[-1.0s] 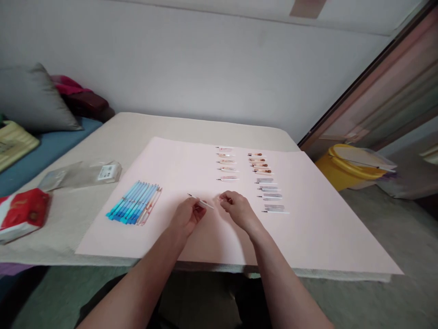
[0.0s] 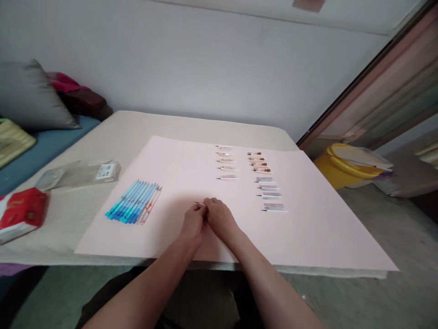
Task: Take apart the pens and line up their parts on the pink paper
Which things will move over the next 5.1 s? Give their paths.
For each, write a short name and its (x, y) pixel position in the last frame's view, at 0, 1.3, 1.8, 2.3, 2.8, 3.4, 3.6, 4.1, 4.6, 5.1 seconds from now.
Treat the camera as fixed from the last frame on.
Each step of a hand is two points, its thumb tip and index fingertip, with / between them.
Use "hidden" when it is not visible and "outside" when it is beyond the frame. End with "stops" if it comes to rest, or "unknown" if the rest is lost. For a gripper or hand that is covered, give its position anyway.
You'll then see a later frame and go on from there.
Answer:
white and pink patterned pen: (203, 206) (226, 186) stops
white and pink patterned pen: (151, 206) (151, 206) (151, 206) (151, 206) (151, 206) (151, 206) (151, 206) (155, 194) (167, 195) (198, 198)
left hand: (210, 206)/(208, 208) (206, 199)/(205, 198) (206, 199)/(206, 198) (202, 196)/(202, 196) (197, 193)/(197, 193) (196, 196)/(197, 197) (197, 197)/(199, 197) (162, 194)/(160, 198) (174, 195)/(170, 196) (200, 197)/(199, 193)
right hand: (209, 210)/(204, 206) (226, 188)/(222, 183) (225, 198)/(224, 185) (228, 207)/(225, 199) (226, 203)/(224, 194) (223, 208)/(222, 204) (217, 211)/(218, 212) (221, 217)/(222, 211) (228, 208)/(227, 203) (208, 201)/(203, 205)

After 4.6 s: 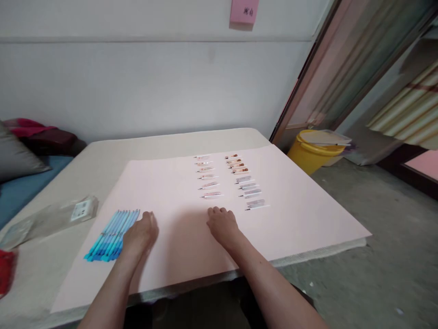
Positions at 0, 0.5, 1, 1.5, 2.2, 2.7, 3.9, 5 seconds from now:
white and pink patterned pen: (151, 219) (180, 216) (185, 222) stops
left hand: (156, 218)/(153, 220) (178, 215)/(178, 211) (174, 211)/(176, 208) (174, 211)/(175, 214) (175, 212)/(173, 207) stops
right hand: (211, 219)/(211, 213) (187, 217)/(184, 222) (184, 220)/(182, 230) (184, 225)/(184, 234) (186, 226)/(185, 233) stops

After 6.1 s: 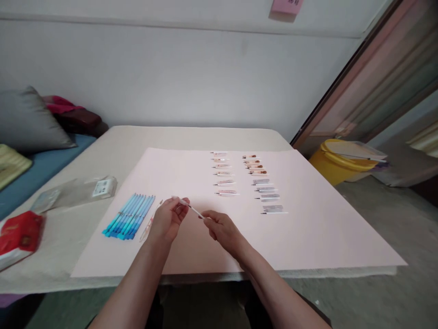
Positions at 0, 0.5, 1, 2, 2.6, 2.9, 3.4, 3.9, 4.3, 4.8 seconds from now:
white and pink patterned pen: (196, 211) (199, 210) (199, 213) (206, 217) (204, 217) (206, 212) (209, 214) (208, 215) (206, 216) (205, 212)
left hand: (181, 198)/(179, 199) (180, 198)/(177, 198) (181, 199)/(180, 199) (202, 213)/(200, 212) (191, 208)/(190, 207) (197, 209)/(196, 207) (210, 217)/(208, 214) (206, 214)/(205, 215) (202, 214)/(201, 215) (195, 209)/(194, 210)
right hand: (206, 220)/(198, 220) (209, 219)/(201, 219) (208, 221)/(201, 222) (217, 227)/(209, 215) (217, 227)/(211, 221) (218, 222)/(213, 215) (215, 219)/(210, 219) (216, 220)/(209, 217) (217, 221)/(209, 217) (229, 213)/(226, 216)

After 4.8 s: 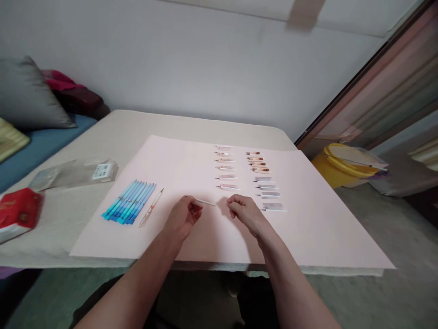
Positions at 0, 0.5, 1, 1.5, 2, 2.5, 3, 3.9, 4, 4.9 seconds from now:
white and pink patterned pen: (207, 203) (212, 208) (209, 209) (225, 203) (226, 195) stops
left hand: (196, 199)/(196, 200) (213, 211)/(213, 211) (214, 209)/(211, 211) (219, 211)/(215, 207) (216, 212)/(213, 208) (214, 211)/(212, 207) (212, 210)/(210, 207) stops
right hand: (230, 206)/(228, 209) (215, 208)/(210, 211) (215, 214)/(208, 209) (227, 206)/(220, 204) (232, 200)/(225, 196) (232, 198)/(227, 196) (234, 203)/(232, 205) (235, 197)/(233, 198) (235, 198)/(233, 198) (228, 199)/(228, 198)

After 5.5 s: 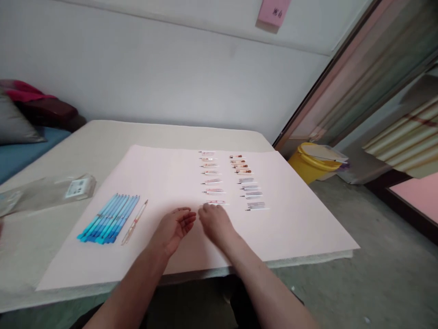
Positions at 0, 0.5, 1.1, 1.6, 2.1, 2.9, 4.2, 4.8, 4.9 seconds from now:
white and orange patterned pen: (135, 223) (135, 223) (172, 203) (183, 214) (183, 214) (183, 210) stops
left hand: (189, 212)/(188, 208) (124, 196)/(121, 195) (175, 209)/(172, 206) (175, 202)/(178, 198) (177, 201)/(178, 201) (183, 203)/(183, 201) (184, 202)/(184, 195) (184, 202)/(181, 191) (185, 202)/(181, 191)
right hand: (202, 217)/(201, 215) (197, 232)/(192, 233) (186, 221)/(184, 214) (186, 216)/(183, 221) (185, 216)/(184, 226) (186, 213)/(187, 226) (189, 215)/(190, 224) (192, 214)/(194, 225) (191, 215)/(196, 226)

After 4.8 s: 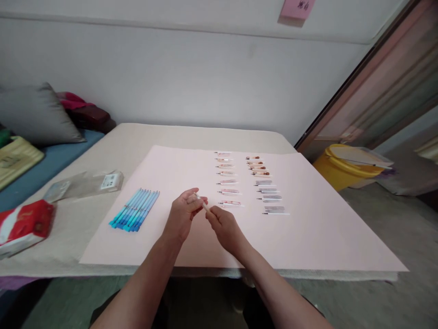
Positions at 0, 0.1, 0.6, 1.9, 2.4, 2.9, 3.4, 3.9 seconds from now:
left hand: (202, 199)/(199, 188) (202, 199)/(198, 189) (202, 199)/(198, 188) (201, 200)/(199, 190) (200, 200)/(198, 191) (201, 200)/(199, 192) (188, 194)/(184, 189) (178, 191)/(175, 187)

